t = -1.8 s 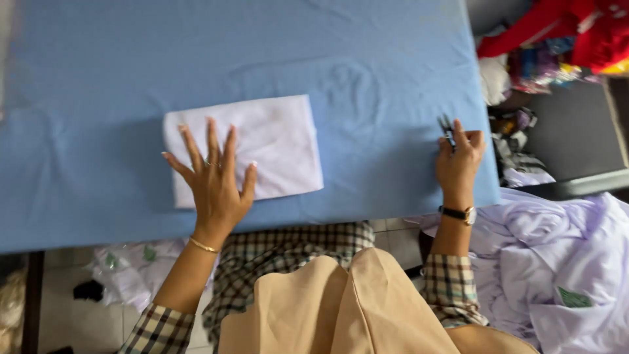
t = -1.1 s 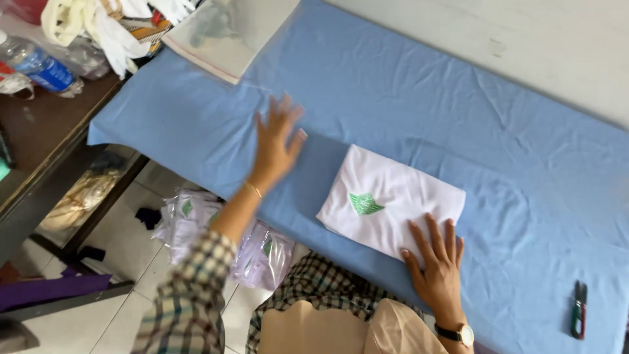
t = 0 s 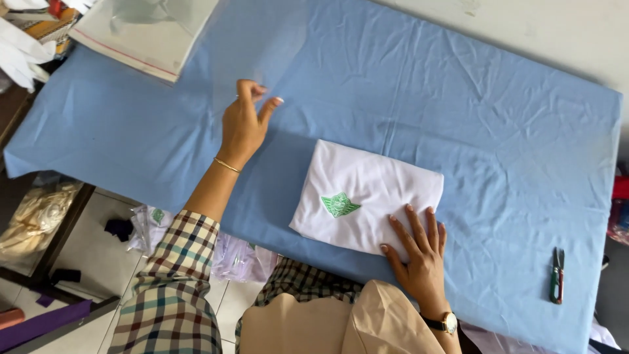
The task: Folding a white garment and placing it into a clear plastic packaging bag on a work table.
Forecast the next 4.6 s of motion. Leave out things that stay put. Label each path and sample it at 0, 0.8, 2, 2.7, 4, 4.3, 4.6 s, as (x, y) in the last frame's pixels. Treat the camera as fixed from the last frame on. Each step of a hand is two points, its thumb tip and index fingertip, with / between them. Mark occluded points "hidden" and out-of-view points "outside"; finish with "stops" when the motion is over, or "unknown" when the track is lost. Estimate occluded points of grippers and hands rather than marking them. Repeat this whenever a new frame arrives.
white garment with green logo: (369, 199) (369, 199) (416, 210) (408, 212) (464, 235) stops
clear plastic bag: (258, 54) (296, 88) (332, 119) (332, 119) (301, 116) (333, 124) (355, 133)
left hand: (272, 98)/(259, 95) (316, 139)/(314, 120) (388, 189)/(366, 182) (386, 192)/(363, 172) (329, 171)/(339, 138) (360, 165)/(355, 161) (351, 194)/(356, 173)
right hand: (386, 246)/(392, 219) (393, 233)/(400, 217) (430, 199)/(444, 182) (404, 219)/(423, 194) (468, 229)/(467, 218) stops

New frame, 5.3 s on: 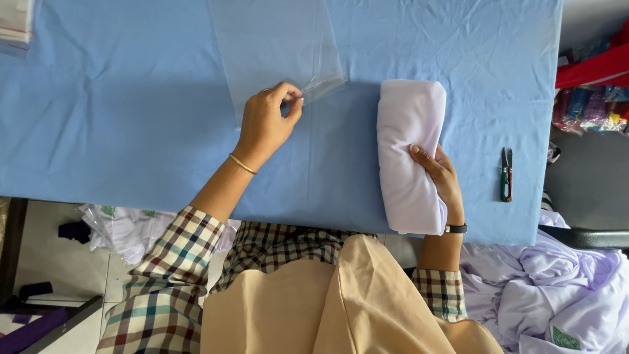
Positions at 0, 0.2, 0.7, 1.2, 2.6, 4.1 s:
white garment with green logo: (411, 156) (411, 155) (412, 156) (395, 160) (344, 144) (372, 141)
clear plastic bag: (275, 49) (281, 53) (256, 44) (267, 48) (252, 36) (321, 66)
left hand: (301, 102)/(298, 98) (297, 112)/(299, 100) (289, 82)/(292, 84) (304, 99)/(302, 94) (291, 76)/(299, 65) (329, 93)/(276, 74)
right hand: (412, 147)/(413, 137) (412, 146)/(413, 137) (413, 147)/(412, 137) (400, 155)/(397, 140) (334, 140)/(336, 115) (368, 151)/(386, 105)

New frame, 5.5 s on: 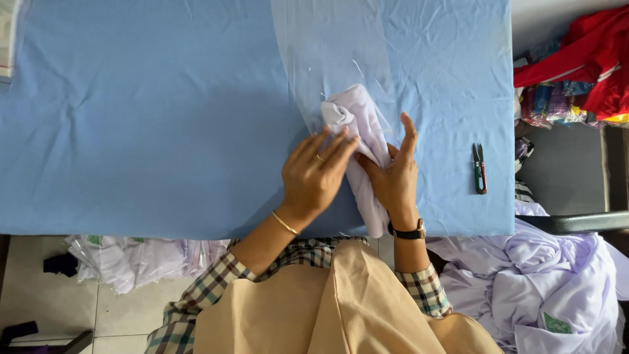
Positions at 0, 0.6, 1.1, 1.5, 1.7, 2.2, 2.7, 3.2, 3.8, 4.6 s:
clear plastic bag: (332, 69) (316, 76) (306, 90) (310, 91) (320, 98) (336, 99) (332, 95) (331, 98) (323, 99) (319, 102)
left hand: (352, 149)/(360, 139) (297, 128)/(279, 115) (331, 124)/(326, 118) (308, 130)/(310, 131) (306, 132)/(302, 132) (331, 154)/(320, 146) (330, 159)/(320, 149) (327, 156)/(318, 150) (323, 157)/(309, 150) (311, 161)/(306, 157)
right hand: (359, 155)/(402, 117) (355, 155)/(428, 109) (355, 155)/(415, 108) (336, 165)/(407, 91) (380, 157)/(416, 112) (400, 171)/(416, 176) (356, 185)/(360, 148) (335, 169)/(332, 139) (323, 149)/(303, 130) (307, 168)/(293, 140)

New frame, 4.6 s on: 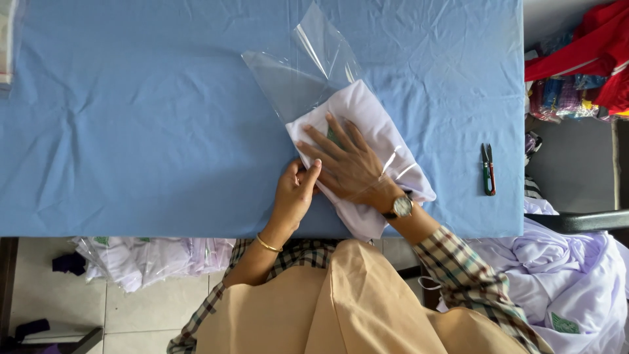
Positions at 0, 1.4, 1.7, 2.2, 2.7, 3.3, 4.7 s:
white garment with green logo: (361, 155) (363, 157) (363, 156) (381, 140) (364, 142) (372, 134) (338, 107)
clear plastic bag: (324, 103) (328, 104) (327, 98) (359, 96) (334, 86) (328, 84) (316, 78)
left hand: (316, 164)/(311, 158) (322, 159)/(311, 153) (318, 157)/(310, 151) (398, 170)/(384, 136) (375, 175)/(373, 145) (321, 164)/(306, 139) (326, 157)/(327, 141)
right hand: (313, 173)/(298, 144) (324, 171)/(332, 124) (330, 184)/(332, 135) (389, 190)/(389, 169) (432, 154)/(407, 150) (401, 181)/(406, 163) (374, 138)/(364, 137)

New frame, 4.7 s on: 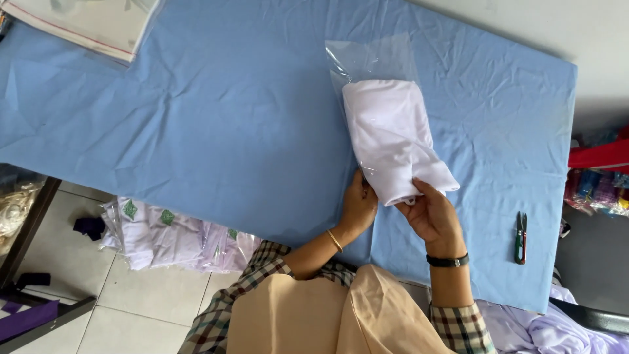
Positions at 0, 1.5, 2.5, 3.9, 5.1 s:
white garment with green logo: (393, 143) (381, 152) (453, 212) (376, 139) (376, 139)
clear plastic bag: (380, 113) (373, 129) (458, 210) (376, 147) (376, 147)
left hand: (372, 184)/(375, 170) (367, 175)/(333, 146) (445, 164)/(447, 122) (381, 183)/(376, 140) (382, 213)/(407, 194)
right hand: (420, 178)/(409, 175) (431, 178)/(438, 167) (553, 182)/(570, 159) (393, 163)/(411, 129) (396, 232)/(392, 228)

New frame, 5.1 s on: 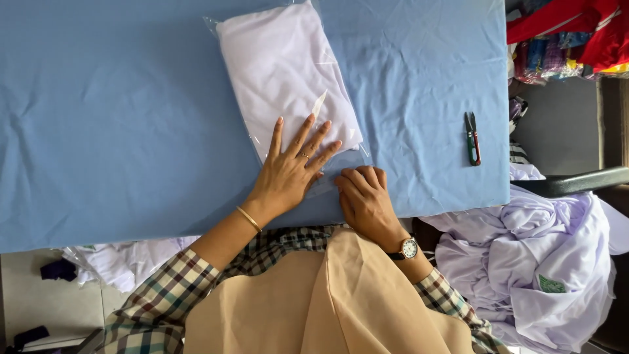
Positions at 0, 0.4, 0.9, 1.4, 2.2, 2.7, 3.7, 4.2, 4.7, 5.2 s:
left hand: (323, 171)/(341, 143) (323, 171)/(340, 143) (316, 172)/(334, 145) (316, 171)/(335, 144) (315, 171)/(335, 144) (315, 171)/(334, 144) (318, 175)/(335, 146) (296, 216)/(300, 191) (275, 208)/(275, 200) (260, 178)/(262, 176)
right hand: (341, 187)/(336, 183) (338, 189)/(334, 182) (327, 199)/(323, 178) (328, 194)/(327, 184) (328, 197)/(326, 188) (323, 190)/(321, 186) (357, 227)/(359, 235) (376, 249)/(376, 250) (389, 165)/(359, 167) (366, 154)/(367, 158)

